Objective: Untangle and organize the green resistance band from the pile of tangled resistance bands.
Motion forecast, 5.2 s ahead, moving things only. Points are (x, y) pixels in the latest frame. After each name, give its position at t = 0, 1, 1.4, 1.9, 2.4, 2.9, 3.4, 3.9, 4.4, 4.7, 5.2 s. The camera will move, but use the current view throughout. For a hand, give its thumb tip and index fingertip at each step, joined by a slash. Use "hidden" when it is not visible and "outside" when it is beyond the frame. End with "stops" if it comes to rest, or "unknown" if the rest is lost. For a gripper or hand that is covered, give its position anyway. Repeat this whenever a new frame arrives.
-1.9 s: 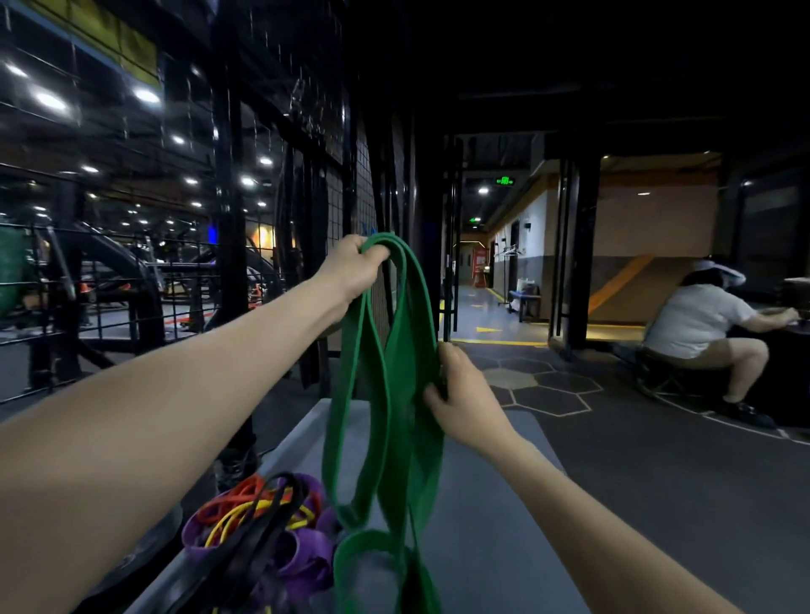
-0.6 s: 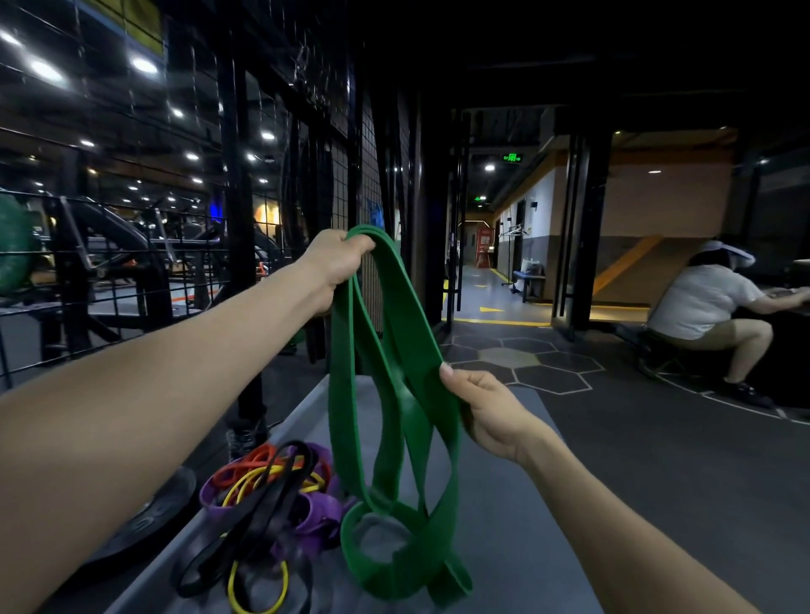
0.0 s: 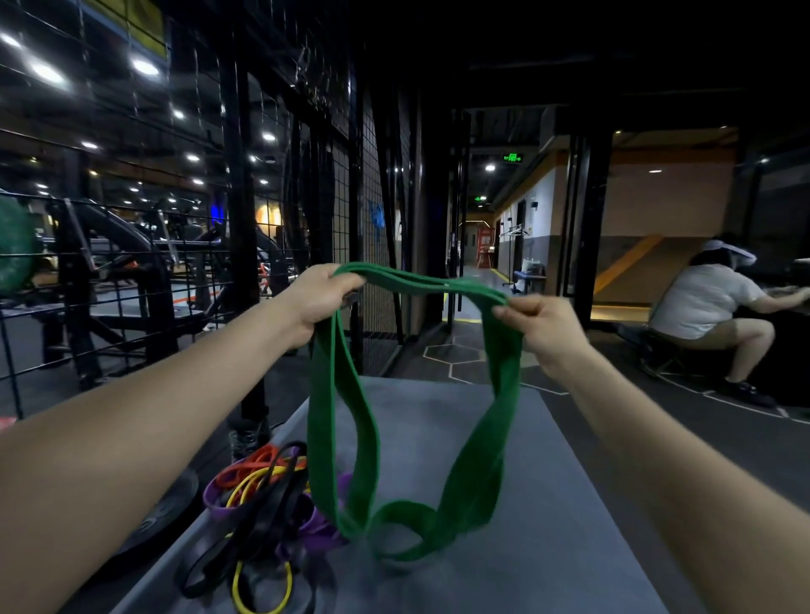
green resistance band: (424, 285) (426, 364) (448, 365) (518, 451) (447, 372) (385, 480) (444, 381) (421, 425) (440, 397) (452, 377) (450, 361)
left hand: (364, 276)/(374, 282) (356, 369)/(363, 360) (379, 422)/(388, 422) (482, 354)/(475, 348) (385, 312)/(388, 317) (346, 360)/(351, 368) (345, 332)/(347, 339) (361, 353)/(367, 357) (404, 300)/(411, 304) (409, 276)/(404, 278) (420, 247)/(430, 252)
right hand: (495, 310)/(488, 305) (498, 383)/(482, 340) (500, 352)/(490, 327) (488, 347)/(482, 331) (548, 438)/(546, 419) (520, 459)/(515, 450) (538, 415)/(564, 451) (522, 556)/(522, 491) (415, 338)/(423, 317) (432, 295)/(436, 293) (432, 289)/(436, 268)

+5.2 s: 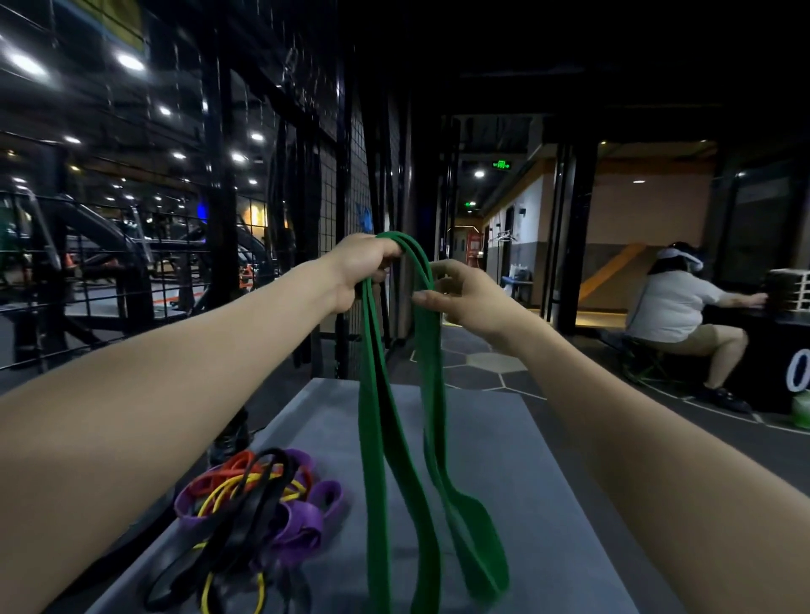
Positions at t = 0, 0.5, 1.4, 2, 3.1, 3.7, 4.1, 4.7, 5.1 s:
green resistance band: (428, 367) (446, 393) (409, 422) (389, 427) (512, 445) (469, 370) (447, 370) (432, 378) (443, 397)
left hand: (398, 251)/(408, 257) (388, 299)/(400, 295) (452, 371)/(444, 344) (425, 389)/(421, 354) (439, 474)/(439, 440) (490, 319)/(457, 292) (469, 320)/(449, 297) (437, 237)/(420, 232) (431, 235)/(435, 234)
right hand: (409, 295)/(415, 273) (433, 296)/(426, 288) (463, 274)/(446, 253) (475, 263)/(448, 258) (585, 310)/(553, 290) (518, 226)/(490, 221) (485, 186)/(459, 188) (446, 215)/(431, 218) (432, 299)/(438, 256)

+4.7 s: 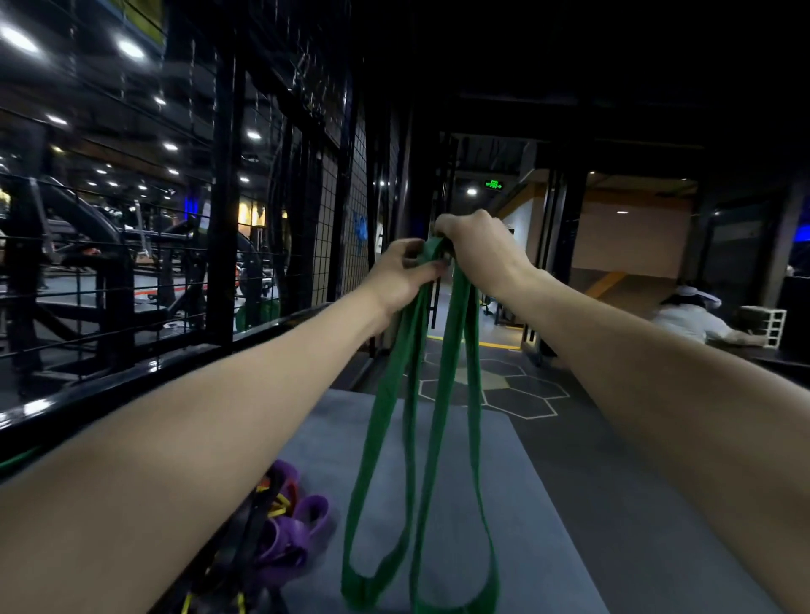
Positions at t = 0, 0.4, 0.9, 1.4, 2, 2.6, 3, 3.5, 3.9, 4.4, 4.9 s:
green resistance band: (440, 399) (452, 418) (431, 420) (429, 421) (431, 424) (434, 429) (437, 426) (456, 383) (461, 407) (421, 455) (426, 475)
left hand: (457, 258)/(436, 250) (450, 255)/(453, 255) (421, 256)/(429, 261) (432, 283)/(434, 275) (442, 274)/(445, 257) (438, 283)/(438, 286) (447, 285)/(447, 276) (492, 422)/(463, 377) (432, 442)/(432, 416) (387, 453)/(396, 438) (432, 497)/(420, 470)
right hand: (466, 236)/(450, 237) (445, 319)/(453, 276) (454, 358)/(444, 343) (463, 278)/(452, 260) (431, 287)/(432, 249) (435, 310)/(457, 296) (455, 280)/(459, 275) (508, 234)/(512, 227) (589, 336)/(584, 330) (512, 469)/(513, 461) (514, 479)/(498, 448)

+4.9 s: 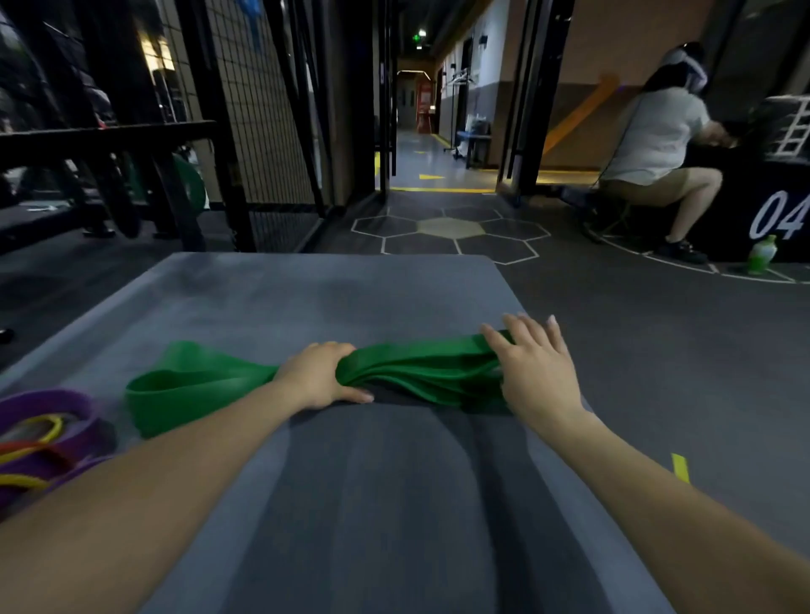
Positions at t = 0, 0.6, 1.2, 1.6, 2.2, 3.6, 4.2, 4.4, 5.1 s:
green resistance band: (361, 367) (349, 380) (334, 382) (327, 386) (333, 386) (332, 386) (345, 388) (349, 387) (372, 374)
left hand: (375, 398)/(356, 357) (310, 398)/(313, 349) (308, 406)/(317, 358) (188, 428)/(200, 362) (201, 332)/(178, 312) (301, 400)/(300, 374) (293, 407)/(294, 380) (289, 409)/(291, 382) (316, 389)/(320, 367)
right hand: (515, 355)/(484, 308) (505, 388)/(481, 348) (332, 400)/(343, 356) (329, 398)/(344, 356) (332, 400)/(345, 357) (336, 395)/(347, 360) (551, 362)/(550, 351) (544, 360)/(545, 347) (561, 368)/(552, 327)

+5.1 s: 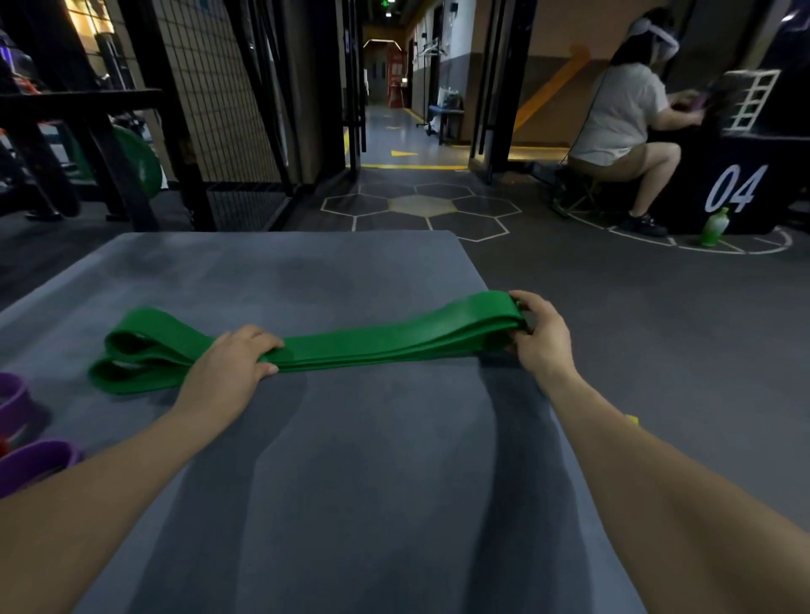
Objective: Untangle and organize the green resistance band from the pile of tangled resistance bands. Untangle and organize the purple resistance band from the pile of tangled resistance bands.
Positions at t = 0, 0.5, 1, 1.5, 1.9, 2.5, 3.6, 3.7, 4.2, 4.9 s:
green resistance band: (329, 349) (319, 349) (322, 346) (281, 355) (296, 370) stops
purple resistance band: (32, 462) (32, 462) (32, 462) (32, 462) (32, 462) (19, 515) outside outside (39, 515) outside
left hand: (272, 366)/(276, 344) (277, 366)/(279, 347) (276, 358)/(284, 339) (170, 367)/(185, 320) outside outside outside outside outside outside
right hand: (513, 336)/(505, 297) (449, 357)/(439, 309) (380, 364)/(363, 335) (340, 370)/(329, 336) outside/(24, 473) outside outside outside outside outside

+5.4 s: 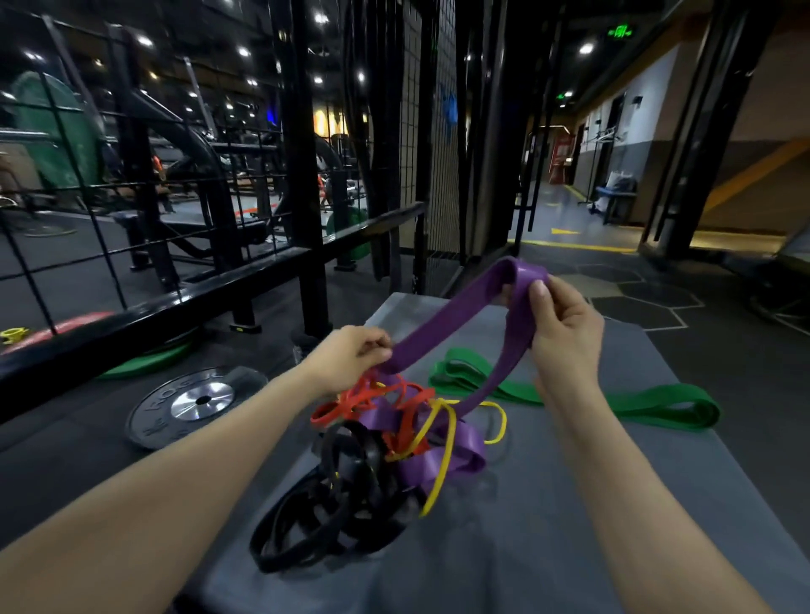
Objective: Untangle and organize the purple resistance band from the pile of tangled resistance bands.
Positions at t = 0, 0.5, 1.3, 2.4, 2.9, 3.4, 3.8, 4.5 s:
purple resistance band: (487, 329) (412, 323) (538, 359) (527, 476) (499, 513) (489, 504) (484, 493) (501, 487)
red resistance band: (380, 408) (380, 408) (430, 418) (385, 430) (368, 430) (392, 439) (387, 445) (406, 435)
thin yellow resistance band: (443, 430) (443, 430) (452, 459) (415, 459) (428, 493) (405, 440) (419, 448) (416, 420)
left hand: (387, 349)/(392, 350) (403, 243)/(420, 255) (431, 416)/(419, 409) (474, 466)/(472, 416) (453, 445)/(437, 431) (368, 408)/(361, 407) (404, 440)/(429, 419) (413, 397)/(398, 421)
right hand: (533, 285)/(521, 277) (396, 338)/(412, 311) (574, 327)/(580, 329) (607, 485)/(614, 482) (490, 458)/(493, 457) (604, 446)/(603, 427) (502, 432)/(513, 422) (555, 363)/(554, 367)

